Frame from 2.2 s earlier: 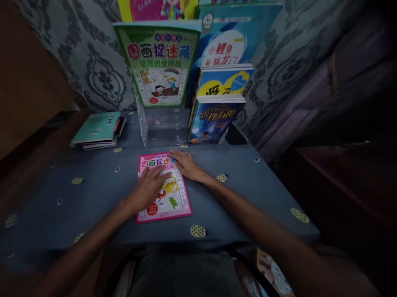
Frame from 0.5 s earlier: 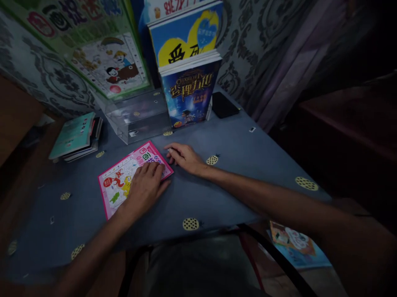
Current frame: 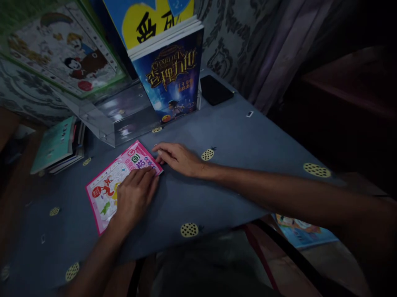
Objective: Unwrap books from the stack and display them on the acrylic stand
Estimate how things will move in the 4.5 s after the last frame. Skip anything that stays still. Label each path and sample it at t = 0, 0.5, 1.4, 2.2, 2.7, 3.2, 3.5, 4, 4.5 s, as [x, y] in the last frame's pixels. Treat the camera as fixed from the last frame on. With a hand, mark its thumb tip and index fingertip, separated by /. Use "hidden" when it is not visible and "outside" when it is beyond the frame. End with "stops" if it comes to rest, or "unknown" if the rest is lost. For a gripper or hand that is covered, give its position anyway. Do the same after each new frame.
left hand: [157, 176]/[157, 172] [156, 176]/[159, 172] [158, 177]/[158, 174] [133, 196]/[131, 184] [130, 236]/[131, 198] [126, 236]/[131, 219] [132, 232]/[138, 222] [129, 230]/[140, 221] [129, 235]/[138, 228]
right hand: [158, 152]/[150, 154] [157, 153]/[149, 155] [156, 157]/[148, 160] [161, 167]/[156, 172] unknown

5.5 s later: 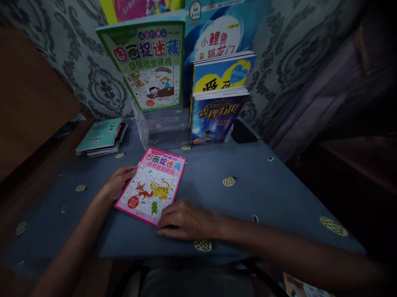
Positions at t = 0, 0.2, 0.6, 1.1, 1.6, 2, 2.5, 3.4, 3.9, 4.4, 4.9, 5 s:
pink picture book with tiger and fox cover: [153, 184] [156, 182] [155, 183] [158, 183] [161, 185] [164, 181] [166, 170] [163, 166] [156, 159] [139, 187] [134, 192] [132, 191]
left hand: [142, 173]/[140, 171] [144, 174]/[142, 170] [142, 172]/[138, 167] [143, 172]/[139, 167] [148, 178]/[147, 170] [150, 178]/[152, 167] [151, 171]/[153, 160] [152, 177]/[153, 163] [141, 160]/[139, 151] [134, 176]/[130, 168] [127, 176]/[130, 164] [125, 170]/[129, 162]
right hand: [157, 235]/[158, 233] [158, 234]/[155, 233] [170, 189]/[171, 191] [177, 170]/[184, 156] [177, 173]/[177, 165] [178, 169]/[176, 163] [179, 172]/[177, 166] [181, 167]/[178, 165] [174, 165]/[169, 162] [180, 179]/[166, 174] [177, 186]/[162, 179] [175, 189]/[160, 182]

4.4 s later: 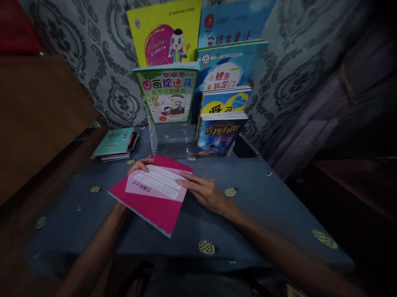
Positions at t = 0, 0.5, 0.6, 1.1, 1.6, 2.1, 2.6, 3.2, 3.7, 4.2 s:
pink picture book with tiger and fox cover: [154, 191] [150, 195] [149, 194] [169, 167] [170, 171] [170, 170] [171, 144] [168, 105] [165, 72] [167, 71]
left hand: [151, 182]/[146, 174] [146, 180]/[146, 171] [144, 176]/[146, 169] [145, 153]/[151, 151] [149, 153]/[154, 155] [148, 157]/[150, 155] [150, 130]/[150, 132] [147, 93]/[144, 95] [140, 64]/[138, 61] [140, 64]/[140, 60]
right hand: [188, 187]/[177, 182] [186, 193]/[174, 186] [184, 195]/[172, 188] [187, 176]/[179, 177] [190, 173]/[183, 175] [189, 170]/[183, 173] [192, 141]/[188, 146] [185, 101]/[186, 106] [187, 82]/[185, 82] [189, 82]/[185, 76]

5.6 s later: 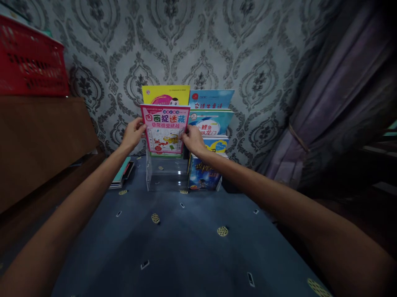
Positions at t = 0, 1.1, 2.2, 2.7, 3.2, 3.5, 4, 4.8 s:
left hand: [148, 126]/[148, 123] [147, 132]/[146, 131] [148, 133]/[149, 130] [149, 132]/[148, 129] [148, 132]/[149, 132] stops
right hand: [182, 134]/[180, 133] [182, 138]/[180, 133] [178, 143]/[178, 137] [171, 143]/[169, 132] [170, 145]/[168, 134] [170, 146]/[167, 136] [174, 147]/[170, 138] [173, 149]/[167, 140]

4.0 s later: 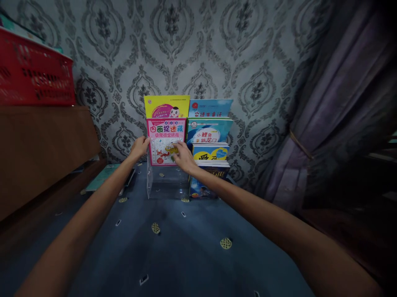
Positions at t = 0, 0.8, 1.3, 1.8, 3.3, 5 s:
teal paperback book: [102, 177] [102, 177] [102, 177] [102, 177] [109, 177] [117, 215]
black book with red trim: hidden hidden hidden hidden [128, 175] [96, 204]
left hand: [149, 138]/[150, 142] [148, 140]/[149, 140] [149, 140]/[150, 140] [150, 147]/[148, 139] [128, 180]/[121, 174] [142, 222]/[147, 220]
right hand: [174, 154]/[171, 145] [173, 156]/[168, 147] [172, 156]/[167, 147] [171, 156]/[166, 148] [167, 201]/[158, 196] [157, 218]/[152, 218]

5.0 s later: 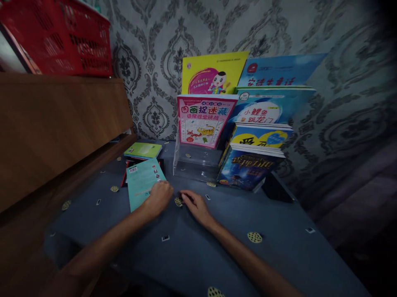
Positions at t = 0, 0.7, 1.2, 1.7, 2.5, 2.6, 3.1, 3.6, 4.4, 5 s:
teal paperback book: [146, 183] [149, 189] [150, 202] [154, 198] [161, 207] [160, 208] [162, 217] [163, 223] [163, 216] [178, 216]
black book with red trim: [129, 171] [128, 173] [139, 150] [141, 150] stops
left hand: [167, 194]/[171, 194] [133, 166]/[128, 169] [127, 140]/[124, 143] unknown
right hand: [181, 194]/[176, 193] [165, 199]/[168, 185] [169, 206]/[166, 198] [171, 205]/[167, 199] [181, 205]/[179, 200] [182, 205]/[179, 200] [182, 245]/[181, 231] [160, 204]/[157, 197] [199, 199]/[192, 194] [204, 196]/[197, 195]

